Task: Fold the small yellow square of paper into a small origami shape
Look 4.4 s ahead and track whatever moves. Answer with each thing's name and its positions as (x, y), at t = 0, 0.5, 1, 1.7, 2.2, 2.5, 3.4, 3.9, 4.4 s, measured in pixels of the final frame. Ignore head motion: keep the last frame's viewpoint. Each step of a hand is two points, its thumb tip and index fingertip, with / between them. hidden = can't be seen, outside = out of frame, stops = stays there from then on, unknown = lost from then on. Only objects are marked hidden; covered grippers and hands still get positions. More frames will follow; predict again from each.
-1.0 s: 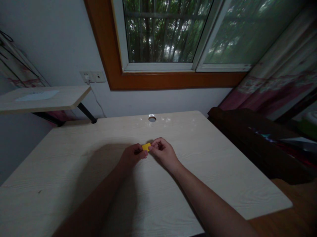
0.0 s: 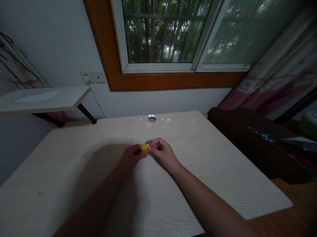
right hand: (149, 148)/(152, 147) (148, 149)/(151, 144) (151, 148)/(154, 143) (153, 146)/(156, 142) (149, 150)/(150, 143) (150, 149)/(153, 140) stops

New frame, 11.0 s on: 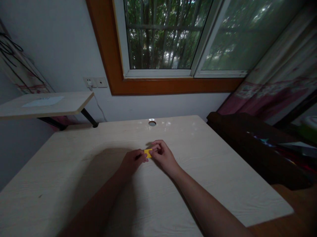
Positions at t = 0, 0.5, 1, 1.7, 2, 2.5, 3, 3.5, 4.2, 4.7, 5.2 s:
left hand: (146, 155)/(146, 160) (144, 152)/(144, 155) (144, 151)/(143, 149) (142, 150)/(143, 149) (142, 150)/(143, 149) (145, 153)/(145, 152) (144, 154)/(143, 154) (144, 155)/(142, 151) (146, 156)/(145, 150) (147, 157)/(146, 152) (147, 157)/(145, 154)
right hand: (151, 151)/(153, 145) (149, 154)/(150, 148) (150, 152)/(150, 151) (147, 157)/(147, 152) (148, 156)/(147, 152) (149, 153)/(148, 153) (149, 154)/(149, 151) (150, 154)/(149, 154) (150, 154)/(148, 153) stops

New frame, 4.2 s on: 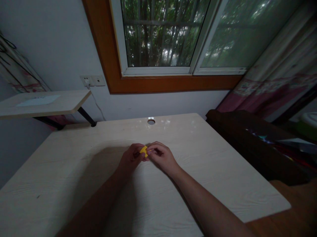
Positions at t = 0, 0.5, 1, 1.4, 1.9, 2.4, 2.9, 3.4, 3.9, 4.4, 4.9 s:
right hand: (149, 152)/(147, 152) (149, 152)/(148, 152) (149, 152)/(149, 151) (148, 152)/(149, 146) (149, 151)/(150, 146) (151, 147)/(151, 144) (148, 152)/(148, 146) stops

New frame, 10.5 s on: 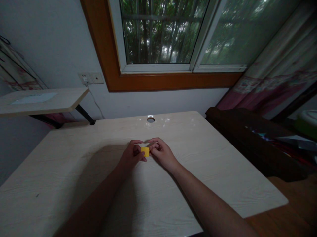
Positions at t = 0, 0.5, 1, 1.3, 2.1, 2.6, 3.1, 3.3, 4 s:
right hand: (151, 150)/(149, 143) (148, 150)/(147, 145) (148, 150)/(147, 145) (147, 151)/(147, 146) (148, 149)/(150, 144) (148, 151)/(148, 143) (146, 153)/(146, 145) (146, 153)/(147, 148) (146, 152)/(147, 149)

